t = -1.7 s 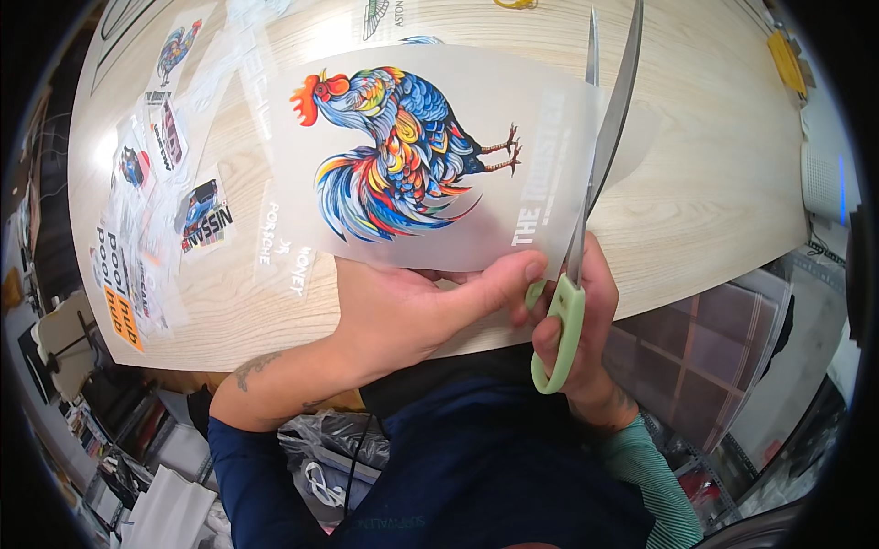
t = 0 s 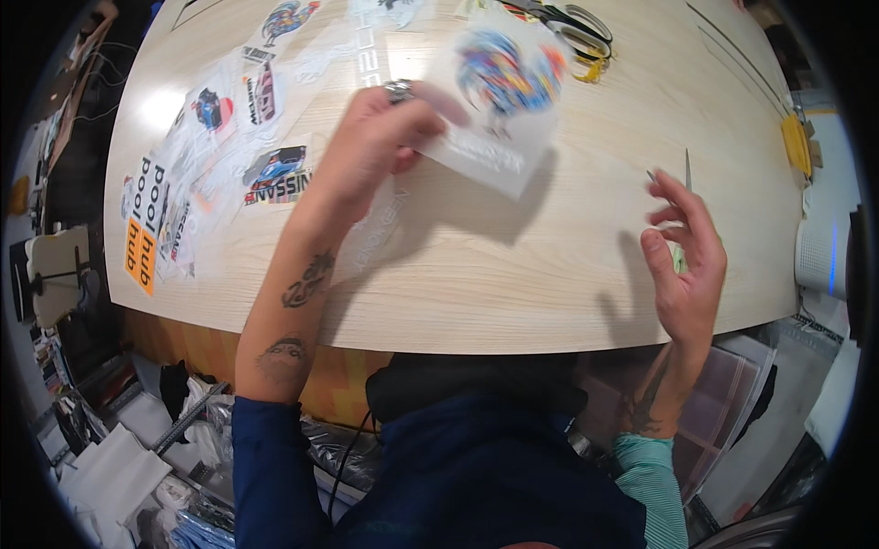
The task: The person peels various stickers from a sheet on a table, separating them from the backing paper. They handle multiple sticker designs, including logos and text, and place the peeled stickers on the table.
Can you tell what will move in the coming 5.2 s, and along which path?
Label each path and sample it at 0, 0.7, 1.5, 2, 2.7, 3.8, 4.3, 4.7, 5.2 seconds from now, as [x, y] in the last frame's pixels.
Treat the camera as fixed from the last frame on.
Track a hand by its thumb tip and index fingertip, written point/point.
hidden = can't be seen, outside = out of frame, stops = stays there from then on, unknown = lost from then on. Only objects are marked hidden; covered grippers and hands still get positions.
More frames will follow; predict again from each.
rooster sticker with white lettering: [500, 96] [527, 146] [634, 136] [701, 137] [701, 137] [701, 137] [701, 137] [804, 205] [801, 204]
white "Need Money for Porsche" sticker: [374, 233] [374, 233] [374, 233] [374, 233] [374, 233] [455, 311] [409, 291] [380, 236] [405, 204]
left hand: [434, 114]/[453, 122] [501, 203]/[498, 137] [565, 386]/[524, 379] [476, 126]/[471, 119] [397, 52]/[403, 51] [416, 345]/[428, 344] [362, 306]/[373, 305] [350, 271]/[356, 264] [366, 255]/[370, 246]
right hand: [645, 231]/[663, 175] [537, 162]/[544, 149] [325, 249]/[296, 200] [458, 226]/[457, 173] [602, 193]/[608, 183] [572, 237]/[570, 217] [748, 192]/[768, 189] [766, 178]/[787, 191] [768, 187]/[788, 194]

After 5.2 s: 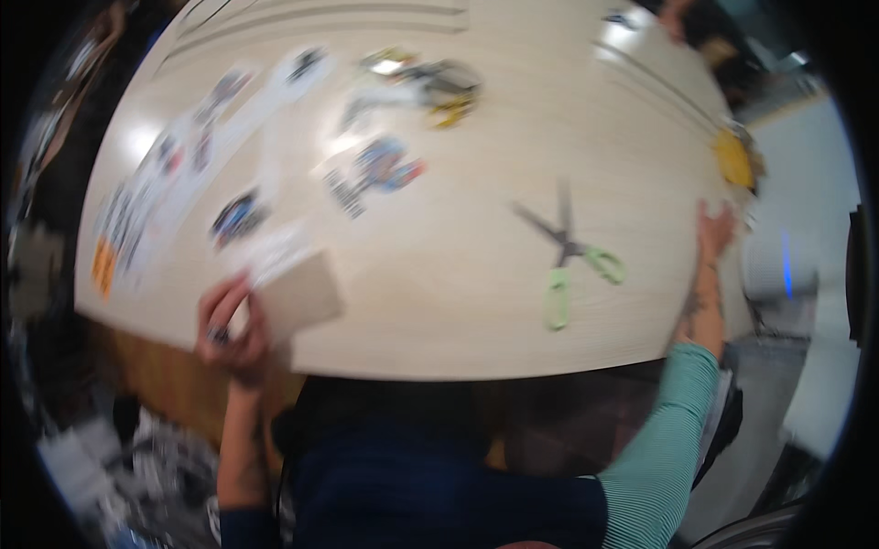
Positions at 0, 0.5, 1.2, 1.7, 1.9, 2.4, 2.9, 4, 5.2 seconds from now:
rooster sticker with white lettering: [724, 197] [724, 200] [703, 199] [649, 326] [641, 346] [436, 195] [349, 198] [355, 156] [368, 141]
white "Need Money for Porsche" sticker: [277, 254] [253, 264] [253, 263] [239, 262] [309, 276] [331, 288] stops
Aston Martin wings sticker: [357, 110] [357, 110] [357, 110] [357, 110] [357, 110] [357, 110] [357, 110] [357, 110] [331, 127]
left hand: [245, 293]/[243, 283] [248, 305]/[222, 290] [228, 301]/[226, 293] [226, 297]/[225, 290] [282, 297]/[281, 288] [304, 209]/[306, 171] [343, 231]/[340, 166] [332, 184]/[332, 162] [334, 198]/[326, 165]
right hand: [697, 199]/[722, 199] [690, 187]/[709, 200] [674, 209]/[684, 203] [590, 367]/[623, 341] [629, 371]/[630, 366] [478, 168]/[472, 139] [409, 203]/[368, 179] [368, 240]/[367, 180] [387, 205]/[383, 182]

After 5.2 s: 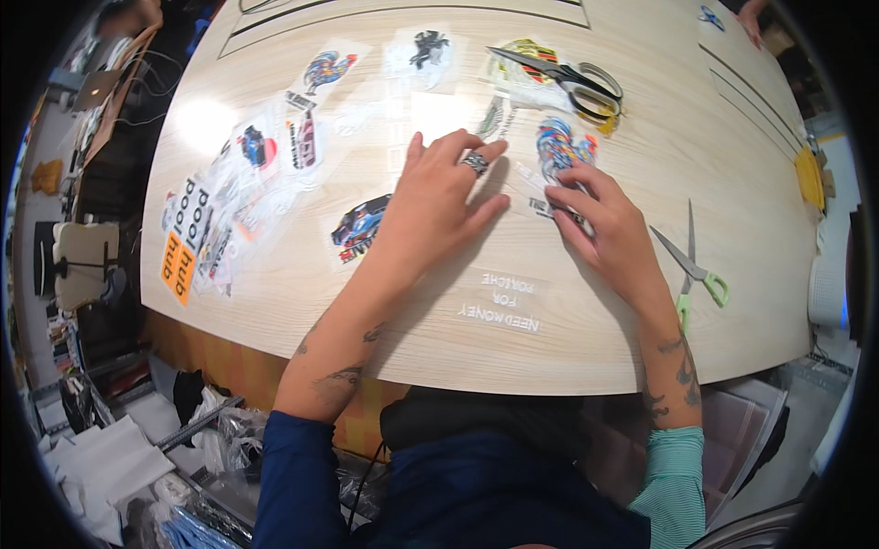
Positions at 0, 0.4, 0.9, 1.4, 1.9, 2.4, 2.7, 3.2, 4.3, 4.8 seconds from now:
rooster sticker with white lettering: [555, 148] [541, 147] [541, 130] [549, 121] stops
rooster sticker with black lettering: [564, 170] [555, 165] [550, 146] [553, 137] stops
Aston Martin wings sticker: [496, 118] [493, 129] [481, 144] [481, 145] [462, 162] [479, 160] [518, 165] [505, 141] hidden hidden
Nissan car sticker with black lettering: [361, 228] [361, 228] [361, 228] [361, 228] [361, 228] [361, 228] [361, 228] [361, 228] [361, 228] [432, 350]
left hand: [506, 202]/[492, 161] [493, 189]/[475, 157] [493, 189]/[481, 156] [485, 183]/[488, 154] [476, 183]/[465, 119] [474, 177]/[472, 123] [509, 184]/[496, 111] [501, 159]/[481, 120] [533, 411]/[509, 378] [449, 207]/[415, 228]
right hand: [561, 218]/[559, 193] [545, 217]/[549, 177] [551, 179]/[553, 139] [536, 304]/[541, 258] [550, 193]/[568, 147] [572, 192]/[583, 154] [556, 186]/[581, 134] [540, 205]/[562, 147] [471, 212]/[449, 182] [470, 382]/[450, 352]

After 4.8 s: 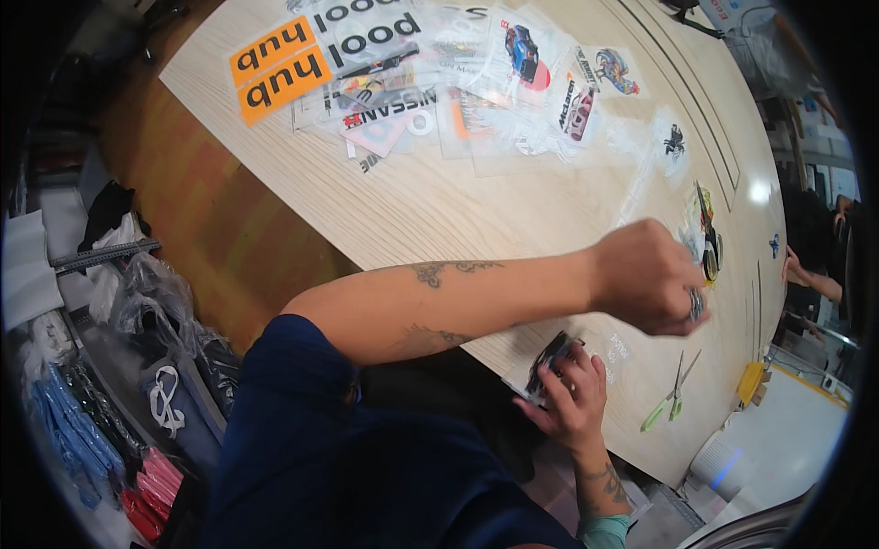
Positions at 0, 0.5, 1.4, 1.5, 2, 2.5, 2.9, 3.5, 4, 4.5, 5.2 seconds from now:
Nissan car sticker with black lettering: [552, 366] [667, 337] [703, 343] [707, 344] [734, 340] [739, 343] [703, 351] [707, 284] [720, 278] [711, 339] [704, 287]
yellow Porsche crest sticker: hidden [651, 315] [682, 320] [683, 324] [678, 310] [659, 225] [684, 205] [704, 206] [703, 214] stops
left hand: [697, 315]/[660, 300] [582, 69]/[559, 37] [701, 312]/[698, 291] [690, 337]/[700, 313] [683, 315]/[691, 268] [680, 227]/[677, 187] [693, 206]/[692, 175] [698, 249]/[685, 225] [703, 256]/[695, 222] [728, 252]/[718, 238] [682, 287]/[681, 273]
right hand: [528, 396]/[542, 368] [664, 360]/[672, 357] [702, 349]/[729, 329] [706, 347]/[730, 323] [733, 354]/[733, 342] [741, 353]/[740, 344] [724, 335]/[718, 333] [701, 250]/[714, 249] [712, 243]/[716, 252] [743, 320]/[730, 316] [728, 304]/[719, 302]

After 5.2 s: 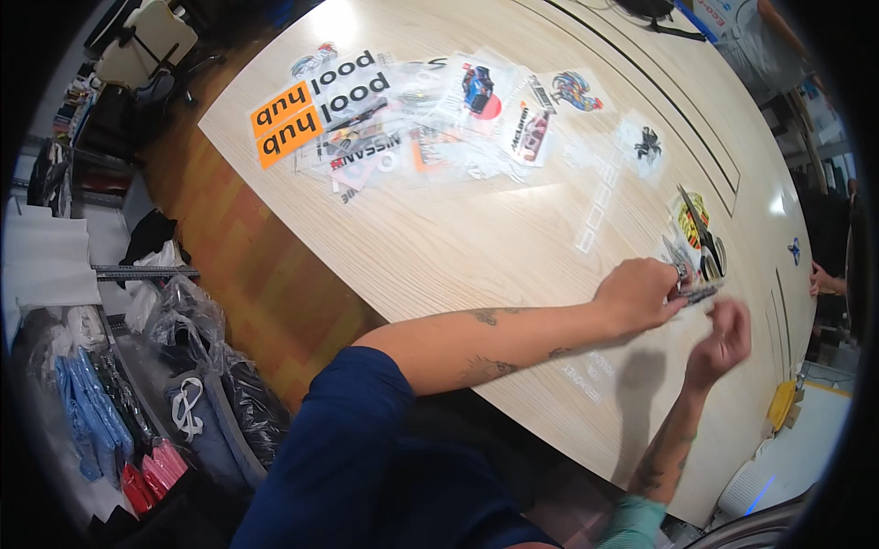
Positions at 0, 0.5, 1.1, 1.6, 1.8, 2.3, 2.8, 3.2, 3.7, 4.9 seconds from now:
Nissan car sticker with black lettering: [698, 292] [695, 289] [692, 284] [662, 341] [655, 336] [654, 326] [674, 327] [676, 307] [670, 289] [674, 309]
Nissan car sticker with white lettering: [477, 88] [495, 78] [685, 151] [699, 382] [694, 374] [683, 386] [693, 352] [725, 345] [730, 353] [690, 337]
left hand: [676, 297]/[675, 284] [673, 305]/[681, 273] [677, 287]/[673, 278] [672, 303]/[660, 317] [661, 310]/[654, 310] [658, 320]/[653, 298] [671, 335]/[669, 323] [669, 307]/[664, 294] [662, 301]/[653, 274] [671, 320]/[669, 295]
right hand: [725, 305]/[715, 306] [490, 87]/[514, 60] [690, 109]/[683, 100] [708, 355]/[719, 332] [698, 360]/[702, 342] [700, 359]/[694, 352] [728, 343]/[720, 343] [740, 364]/[744, 359] [735, 386]/[744, 358] [697, 356]/[709, 338]

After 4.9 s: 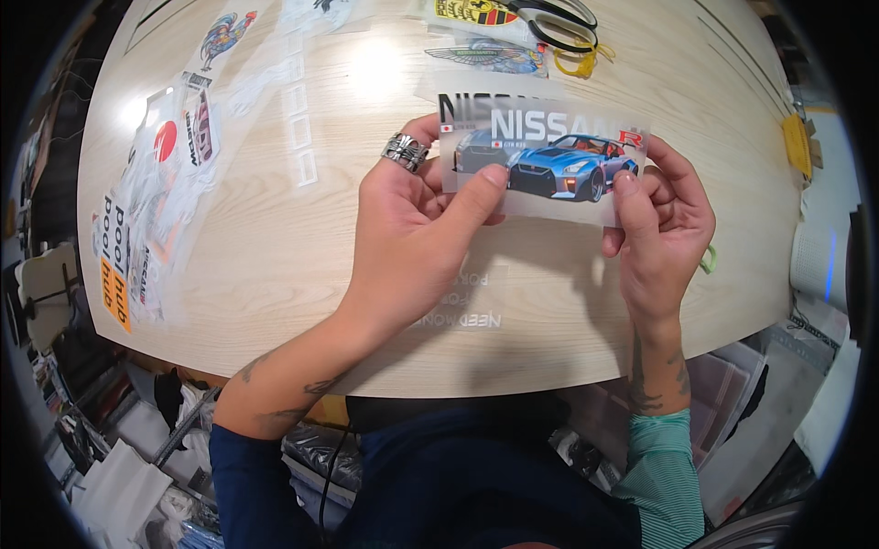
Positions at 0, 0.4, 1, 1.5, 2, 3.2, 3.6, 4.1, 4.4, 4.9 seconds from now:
Nissan car sticker with black lettering: [497, 140] [523, 138] [504, 71] [512, 65] [519, 60] hidden [439, 121] [425, 119] [425, 117] [432, 125]
Nissan car sticker with white lettering: [564, 162] [546, 141] [525, 73] [531, 65] [535, 58] hidden hidden hidden hidden hidden
red sun and torii gate sticker: [165, 143] [165, 143] [165, 143] [163, 137] [163, 114] [547, 209] [573, 154] [558, 125] [559, 123] [568, 122]
left hand: [493, 164]/[480, 124] [513, 158]/[499, 126] [489, 91]/[471, 74] [490, 99]/[467, 65] [495, 103]/[462, 60] [501, 177]/[488, 170] [447, 139]/[434, 136] [440, 135]/[427, 139] [439, 129]/[426, 133] [450, 140]/[442, 140]
right hand: [614, 176]/[624, 132] [662, 148]/[674, 107] [221, 436]/[156, 408] [162, 152]/[163, 90] [173, 130]/[172, 96] [555, 217]/[525, 134] [672, 252]/[612, 87] [657, 135]/[620, 128] [666, 138]/[621, 130] [618, 152]/[608, 142]

